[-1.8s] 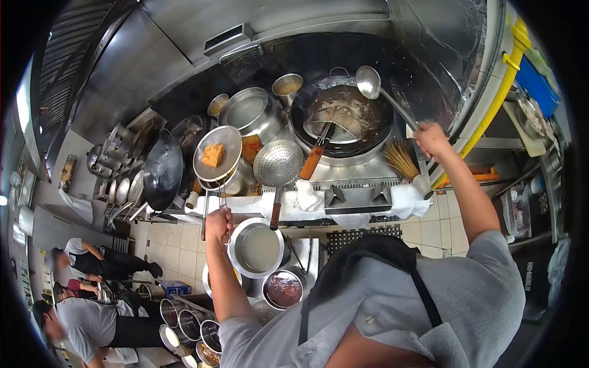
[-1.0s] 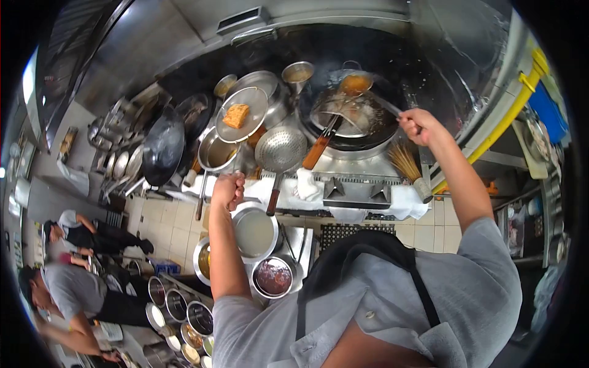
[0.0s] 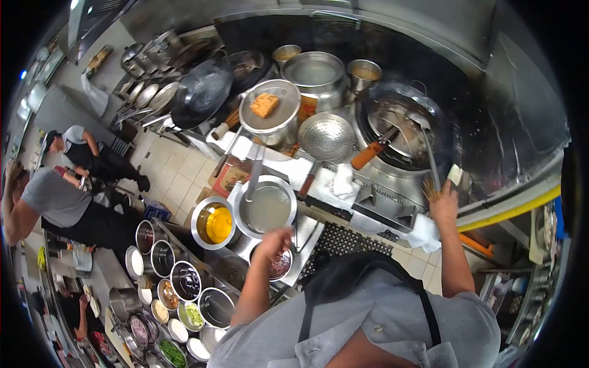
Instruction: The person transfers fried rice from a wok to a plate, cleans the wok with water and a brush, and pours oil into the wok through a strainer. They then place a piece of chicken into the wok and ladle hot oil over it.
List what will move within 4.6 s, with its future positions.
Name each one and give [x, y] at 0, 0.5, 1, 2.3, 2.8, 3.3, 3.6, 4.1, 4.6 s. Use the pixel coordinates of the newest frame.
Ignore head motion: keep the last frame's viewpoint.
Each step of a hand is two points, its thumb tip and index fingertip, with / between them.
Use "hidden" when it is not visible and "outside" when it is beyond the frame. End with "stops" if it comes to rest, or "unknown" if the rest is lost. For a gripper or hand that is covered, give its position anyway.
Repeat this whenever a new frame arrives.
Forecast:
steel ladle with wooden grip: [419, 121] [417, 120] [417, 120] [417, 120] [417, 120] [419, 120] [439, 108] [427, 106] [437, 83]
fine mesh skimmer with metal handle: [270, 106] [270, 106] [270, 106] [270, 106] [270, 106] [270, 103] [315, 73] [374, 86] [415, 102]
golden fried chicken piece: [264, 105] [264, 105] [264, 105] [264, 105] [264, 105] [266, 103] [310, 69] [370, 82] [412, 97]
left hand: [288, 229]/[290, 236] [306, 253]/[303, 262] [334, 305]/[327, 312] [313, 329]/[311, 324] [347, 282]/[346, 280] [275, 160]/[278, 168] [299, 137]/[301, 145] [364, 120]/[365, 128] [403, 127]/[406, 129]
right hand: [440, 196]/[450, 179] [380, 257]/[377, 252] [419, 276]/[419, 271] [432, 292]/[432, 295] [438, 256]/[442, 251] [442, 190]/[445, 186] [451, 165]/[452, 163] [466, 140]/[472, 147] [481, 112]/[488, 120]

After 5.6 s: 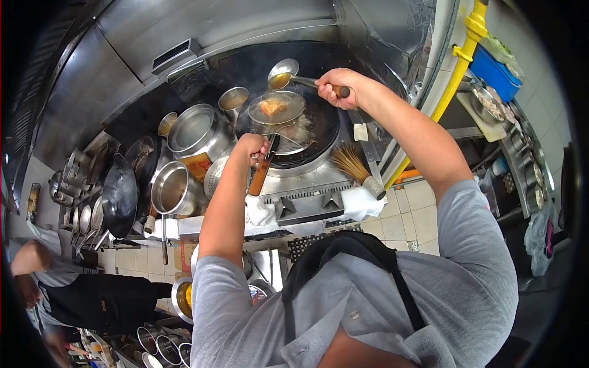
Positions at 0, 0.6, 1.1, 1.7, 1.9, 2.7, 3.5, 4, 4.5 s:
steel ladle with wooden grip: [283, 74] [276, 74] [297, 89] [286, 84] [283, 73] [280, 67] [277, 73] [270, 71] [292, 101]
fine mesh skimmer with metal handle: [276, 108] [273, 107] [246, 103] [249, 111] [267, 105] [275, 109] [276, 108] [267, 108] [236, 107]
golden fried chicken piece: [271, 107] [269, 107] [243, 101] [244, 110] [261, 104] [271, 107] [271, 106] [263, 107] [232, 105]
left hand: [265, 141]/[266, 142] [261, 142]/[264, 144] [237, 149]/[238, 156] [243, 148]/[245, 154] [256, 142]/[258, 147] [265, 146]/[267, 150] [264, 146]/[266, 151] [253, 150]/[255, 155] [229, 154]/[231, 163]
right hand: [317, 82]/[323, 83] [314, 101]/[319, 104] [331, 121]/[334, 121] [328, 90]/[338, 91] [327, 75]/[335, 78] [316, 72]/[324, 74] [312, 85]/[316, 87] [318, 102]/[323, 108] [318, 116]/[323, 118]

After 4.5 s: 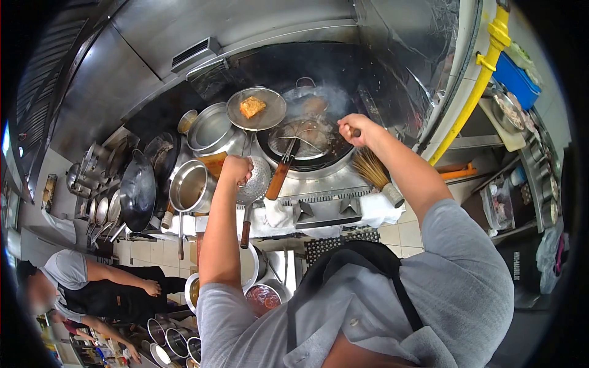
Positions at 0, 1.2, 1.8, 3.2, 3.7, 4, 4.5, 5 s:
steel ladle with wooden grip: [313, 104] [304, 66] [299, 71] [310, 104] [297, 80] [299, 73] [299, 73] [295, 69]
fine mesh skimmer with metal handle: [256, 109] [298, 111] [297, 111] [254, 106] [285, 112] [294, 112] stops
golden fried chicken piece: [252, 107] [293, 110] [293, 108] [250, 104] [280, 110] [291, 110] stops
left hand: [248, 158]/[250, 167] [284, 152]/[284, 159] [282, 150]/[283, 157] [249, 163]/[249, 172] [277, 155]/[278, 163] [286, 156]/[288, 163] [284, 155]/[286, 161] [279, 156]/[278, 165]
right hand: [339, 122]/[344, 124] [342, 77]/[347, 80] [337, 86]/[342, 88] [340, 118]/[346, 120] [344, 86]/[351, 89] [343, 79]/[350, 83] [341, 83]/[346, 85] [338, 87]/[341, 89]

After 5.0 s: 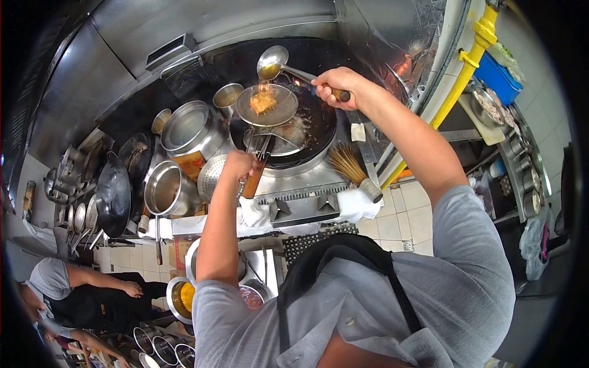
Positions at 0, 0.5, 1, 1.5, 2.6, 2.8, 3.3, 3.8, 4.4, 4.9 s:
steel ladle with wooden grip: [271, 63] [283, 68] [288, 102] [273, 74] [286, 85] [279, 104] [265, 84] [257, 75] [292, 86] [282, 85]
fine mesh skimmer with metal handle: [267, 105] [255, 111] [226, 108] [256, 108] [236, 110] [219, 109] [233, 108] [251, 110] [226, 103] [239, 108]
golden fried chicken piece: [262, 103] [252, 108] [221, 106] [251, 106] [231, 107] [216, 106] [229, 106] [246, 107] [222, 101] [235, 106]
left hand: [253, 153]/[253, 163] [244, 159]/[244, 169] [223, 161]/[224, 170] [249, 155]/[251, 161] [231, 155]/[230, 163] [218, 160]/[217, 168] [228, 155]/[227, 163] [243, 154]/[241, 163] [226, 157]/[225, 167] [241, 157]/[244, 166]
right hand: [315, 81]/[318, 84] [329, 109]/[330, 105] [317, 114]/[324, 115] [322, 81]/[330, 84] [323, 119]/[327, 119] [305, 127]/[307, 130] [313, 94]/[320, 97] [300, 95]/[305, 98] [327, 124]/[330, 124] [331, 94]/[339, 96]

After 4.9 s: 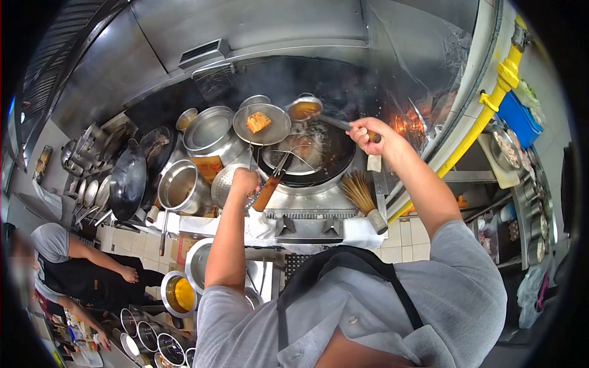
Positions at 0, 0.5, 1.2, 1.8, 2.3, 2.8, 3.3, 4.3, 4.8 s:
steel ladle with wooden grip: [305, 109] [306, 85] [302, 83] [313, 120] [307, 98] [307, 86] [301, 85] [300, 90] [300, 79]
fine mesh skimmer with metal handle: [261, 124] [295, 124] [293, 124] [256, 110] [275, 122] [298, 123] [292, 124] stops
golden fried chicken piece: [258, 121] [292, 123] [291, 122] [257, 106] [272, 120] [293, 120] [288, 121] stops
left hand: [257, 171]/[258, 180] [283, 169]/[285, 176] [279, 168]/[279, 178] [242, 178]/[241, 187] [270, 168]/[270, 176] [287, 165]/[289, 168] [281, 167]/[282, 173] [284, 163]/[284, 171] [279, 168]/[279, 177]
right hand: [351, 123]/[358, 127] [348, 100]/[355, 104] [343, 114]/[347, 118] [339, 139]/[344, 140] [359, 108]/[365, 112] [351, 95]/[357, 100] [343, 95]/[349, 100] [342, 116]/[345, 119] [354, 127]/[352, 126]

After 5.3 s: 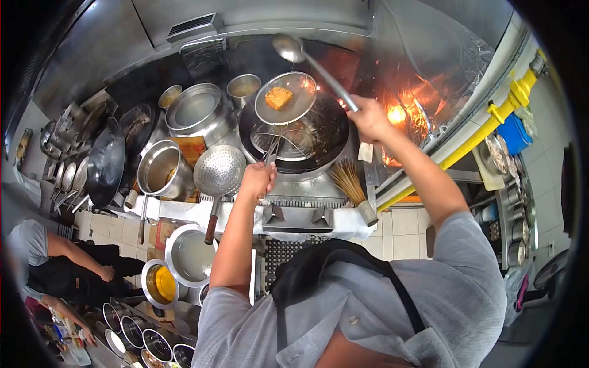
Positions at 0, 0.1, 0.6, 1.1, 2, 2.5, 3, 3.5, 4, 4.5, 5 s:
steel ladle with wooden grip: [288, 48] [295, 32] [259, 93] [163, 137] hidden hidden [125, 313] [286, 81] [199, 127] [209, 145] [218, 139]
fine mesh skimmer with metal handle: [285, 98] [284, 100] [227, 107] [154, 158] [154, 153] [154, 153] [154, 153] [154, 153] [154, 153] [155, 150] [273, 67]
golden fried chicken piece: [279, 98] [276, 99] [248, 97] [130, 175] hidden outside hidden hidden hidden hidden hidden
left hand: [275, 162]/[272, 172] [276, 161]/[273, 171] [221, 185]/[221, 194] [147, 229]/[155, 231] outside outside outside [271, 292]/[266, 289] [187, 247]/[176, 239] [158, 230]/[159, 234] [248, 195]/[245, 184]
right hand: [350, 112]/[349, 100] [368, 103]/[363, 94] [339, 136]/[340, 137] [268, 154]/[261, 157] outside outside [261, 330]/[242, 330] [355, 151]/[352, 147] [222, 193]/[226, 191] [210, 213]/[217, 209] [288, 162]/[286, 163]

